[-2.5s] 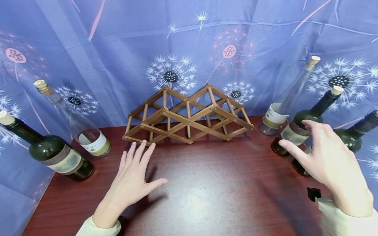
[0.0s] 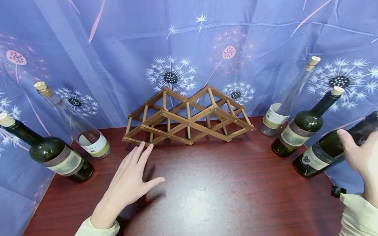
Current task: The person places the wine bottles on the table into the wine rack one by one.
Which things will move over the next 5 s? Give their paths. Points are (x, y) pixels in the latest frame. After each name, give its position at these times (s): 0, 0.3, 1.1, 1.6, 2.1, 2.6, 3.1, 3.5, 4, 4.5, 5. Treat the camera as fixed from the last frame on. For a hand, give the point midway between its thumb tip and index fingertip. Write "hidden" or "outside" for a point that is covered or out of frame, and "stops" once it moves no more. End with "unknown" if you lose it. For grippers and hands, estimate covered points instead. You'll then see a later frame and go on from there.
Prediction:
dark green wine bottle with white and blue label: (327, 150) (327, 150) (327, 152) (319, 153) (302, 152) (289, 149) (273, 146) (260, 144) (243, 145) (230, 148) (219, 151)
right hand: (367, 124) (368, 126) (367, 127) (345, 134) (330, 132) (317, 129) (303, 126) (289, 129) (270, 128) (257, 133) (247, 137)

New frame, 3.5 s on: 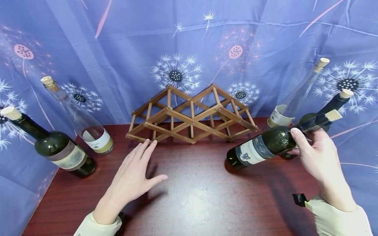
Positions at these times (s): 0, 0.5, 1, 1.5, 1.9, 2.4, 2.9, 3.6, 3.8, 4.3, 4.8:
dark green wine bottle with white and blue label: (266, 146) (249, 146) (235, 148) (224, 151) (215, 154) (206, 155) (197, 158) (193, 160) (192, 160) (187, 157) (186, 157)
right hand: (295, 131) (275, 130) (262, 134) (252, 137) (243, 140) (234, 142) (225, 144) (220, 148) (218, 150) (216, 157) (218, 160)

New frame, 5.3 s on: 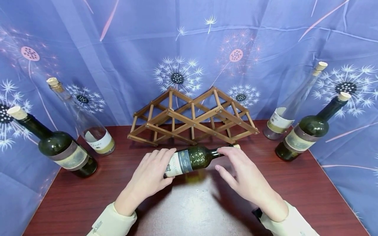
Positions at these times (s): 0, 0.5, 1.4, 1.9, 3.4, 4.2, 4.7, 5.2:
dark green wine bottle with white and blue label: (185, 161) (188, 165) (191, 171) (196, 172) (229, 159) (248, 155) (257, 154) (263, 153)
left hand: (176, 164) (178, 167) (181, 172) (184, 173) (169, 164) (162, 164) (159, 165) (158, 166)
right hand: (219, 160) (216, 162) (217, 168) (223, 171) (257, 168) (275, 170) (284, 170) (288, 171)

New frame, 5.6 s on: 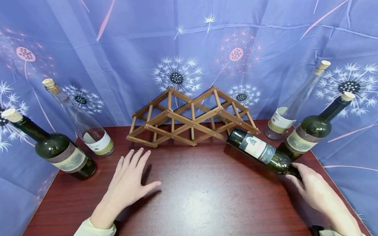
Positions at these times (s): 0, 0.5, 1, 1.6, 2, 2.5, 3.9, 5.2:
dark green wine bottle with white and blue label: (265, 153) (264, 152) (261, 153) (257, 153) (253, 153) (248, 151) (242, 144) (236, 131)
right hand: (290, 171) (287, 172) (283, 174) (279, 178) (272, 181) (263, 180) (254, 168) (247, 152)

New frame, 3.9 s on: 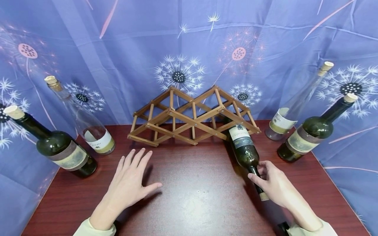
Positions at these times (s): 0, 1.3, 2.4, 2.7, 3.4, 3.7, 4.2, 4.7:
dark green wine bottle with white and blue label: (243, 144) (237, 131) (236, 128) stops
right hand: (255, 169) (248, 152) (246, 148) (245, 148) (248, 145) (254, 143) (272, 141) (302, 134)

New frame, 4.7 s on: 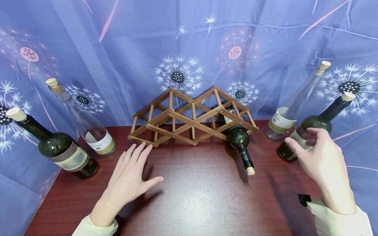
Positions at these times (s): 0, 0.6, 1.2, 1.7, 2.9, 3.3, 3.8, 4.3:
dark green wine bottle with brown and cream label: (311, 132) (311, 132) (311, 132) (311, 133) (313, 131) (316, 130) (319, 127) (319, 125)
right hand: (300, 133) (333, 127) (329, 123) (321, 122) (318, 125) (322, 123) (326, 120) (328, 118)

